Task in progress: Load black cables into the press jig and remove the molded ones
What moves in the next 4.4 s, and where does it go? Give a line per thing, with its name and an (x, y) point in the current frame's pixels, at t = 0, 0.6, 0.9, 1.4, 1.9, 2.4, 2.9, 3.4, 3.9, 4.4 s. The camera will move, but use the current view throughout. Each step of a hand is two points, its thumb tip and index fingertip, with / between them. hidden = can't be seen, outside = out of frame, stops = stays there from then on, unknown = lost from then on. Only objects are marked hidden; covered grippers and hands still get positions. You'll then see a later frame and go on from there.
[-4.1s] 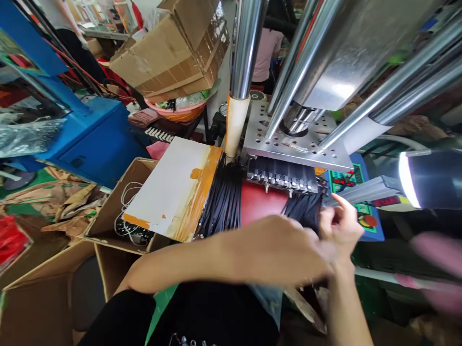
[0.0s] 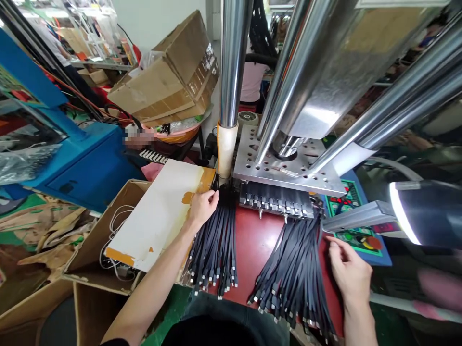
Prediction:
bunch of molded black cables: (274, 198) (274, 198) (274, 198) (264, 188) (286, 237) (286, 317) outside (173, 214) (177, 207) (177, 207)
left hand: (217, 192)/(211, 205) (221, 195)/(213, 207) (221, 196)/(214, 207) (221, 196)/(214, 209) (251, 281)/(260, 231) outside outside (161, 237)/(171, 232) (206, 242)/(202, 244) (225, 240)/(213, 254)
right hand: (330, 242)/(327, 240) (329, 242)/(325, 240) (315, 232)/(313, 223) (275, 163)/(271, 161) (327, 265)/(315, 259) (368, 299)/(356, 291) outside (159, 205)/(176, 212) (259, 275)/(268, 268) (298, 274)/(299, 284)

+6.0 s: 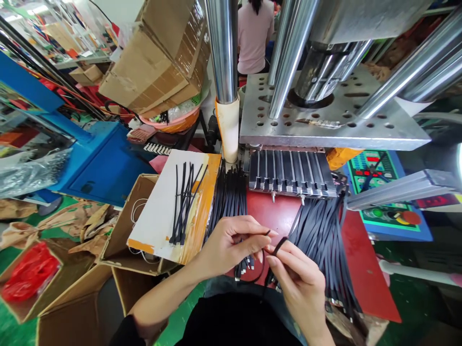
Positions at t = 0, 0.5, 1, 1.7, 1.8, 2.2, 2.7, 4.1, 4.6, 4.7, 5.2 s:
pair of flat black cables: (269, 252) (250, 220) (257, 164) (260, 161) (261, 160) (265, 160) (265, 164) (261, 167) stops
pair of flat black cables: hidden hidden hidden hidden hidden hidden hidden hidden hidden (264, 237) (279, 249)
left hand: (280, 242)/(277, 248) (266, 194)/(261, 205) (251, 167)/(255, 160) (250, 190)/(260, 185) (250, 190)/(261, 184) (259, 185)/(261, 180) (259, 201)/(263, 180) (226, 218)/(225, 224) (252, 229)/(243, 240) (273, 246)/(261, 258) (278, 288)/(265, 300)
right hand: (266, 255)/(261, 265) (242, 260)/(250, 279) (254, 164)/(267, 177) (254, 162)/(261, 173) (254, 161)/(262, 172) (258, 162)/(265, 165) (257, 164)/(265, 170) (299, 245)/(303, 250) (316, 243)/(315, 255) (312, 250)/(310, 261) (270, 267)/(277, 283)

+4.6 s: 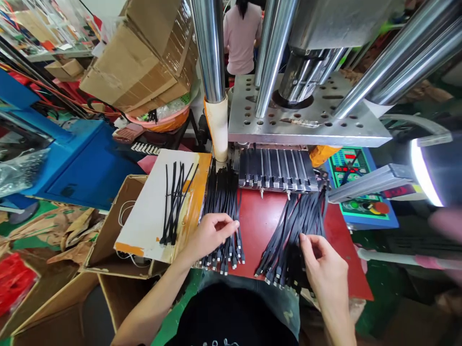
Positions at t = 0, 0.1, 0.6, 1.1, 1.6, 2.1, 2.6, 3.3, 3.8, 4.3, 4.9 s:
pair of flat black cables: hidden (253, 232) (268, 243) (263, 248) (258, 237) (266, 234) (250, 221) (268, 166) stops
left hand: (242, 225)/(233, 237) (261, 240)/(251, 253) (267, 280)/(255, 292) (283, 237)/(272, 246) (289, 215)/(268, 226) (283, 220)/(261, 218) (267, 181)/(257, 188) (259, 191)/(265, 183) (265, 184)/(263, 182) (263, 195)/(267, 181) (271, 172)/(267, 156)
right hand: (301, 235)/(301, 247) (297, 242)/(296, 252) (259, 260)/(266, 275) (260, 251)/(261, 272) (247, 253)/(255, 275) (257, 249)/(251, 259) (236, 261)/(239, 279) (258, 157)/(269, 171) (262, 159)/(267, 162) (262, 158)/(265, 162) (277, 161)/(268, 155)

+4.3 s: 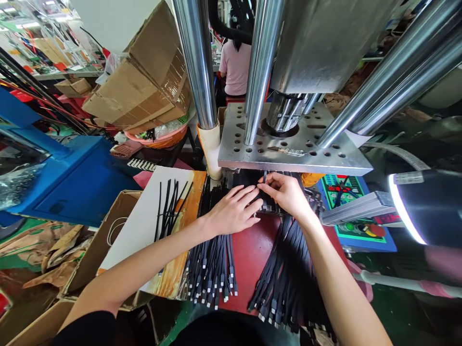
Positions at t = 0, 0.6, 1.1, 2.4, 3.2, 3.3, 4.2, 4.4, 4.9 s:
pair of flat black cables: hidden hidden hidden (277, 281) (262, 286) (268, 287) (275, 193) (277, 194) (280, 191)
left hand: (257, 217)/(260, 203) (264, 194)/(260, 176) (250, 193)/(252, 193) (280, 332)/(263, 344) (271, 266)/(272, 279) (274, 271)/(272, 284) (265, 181)/(267, 175) (269, 212)/(274, 205) (278, 226)/(280, 204)
right hand: (253, 181)/(258, 184) (269, 183)/(261, 176) (280, 198)/(279, 185) (272, 327)/(268, 314) (268, 288)/(259, 280) (266, 284)/(259, 286) (274, 191)/(285, 206) (271, 185)/(275, 196) (275, 184)/(281, 191)

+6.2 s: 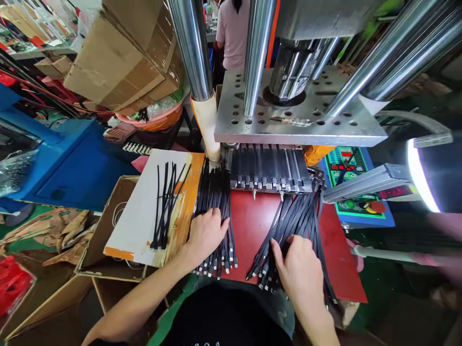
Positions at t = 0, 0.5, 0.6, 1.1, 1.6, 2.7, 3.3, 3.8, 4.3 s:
pair of flat black cables: hidden (261, 244) (262, 248) (267, 259) (272, 266) (298, 171) (296, 171) (295, 169) (298, 177)
left hand: (224, 220)/(219, 226) (265, 247)/(259, 264) (274, 261)/(266, 277) (273, 258)/(273, 247) (286, 257)/(281, 260) (287, 188)/(291, 174) (299, 208)/(296, 186) (303, 208)/(297, 179) (296, 146)/(293, 147)
right hand: (275, 241)/(283, 247) (261, 277)/(267, 306) (250, 292)/(261, 318) (257, 266)/(252, 283) (269, 264)/(264, 273) (289, 161)/(301, 176) (290, 159)/(290, 161) (313, 181)/(294, 173) (300, 142)/(289, 138)

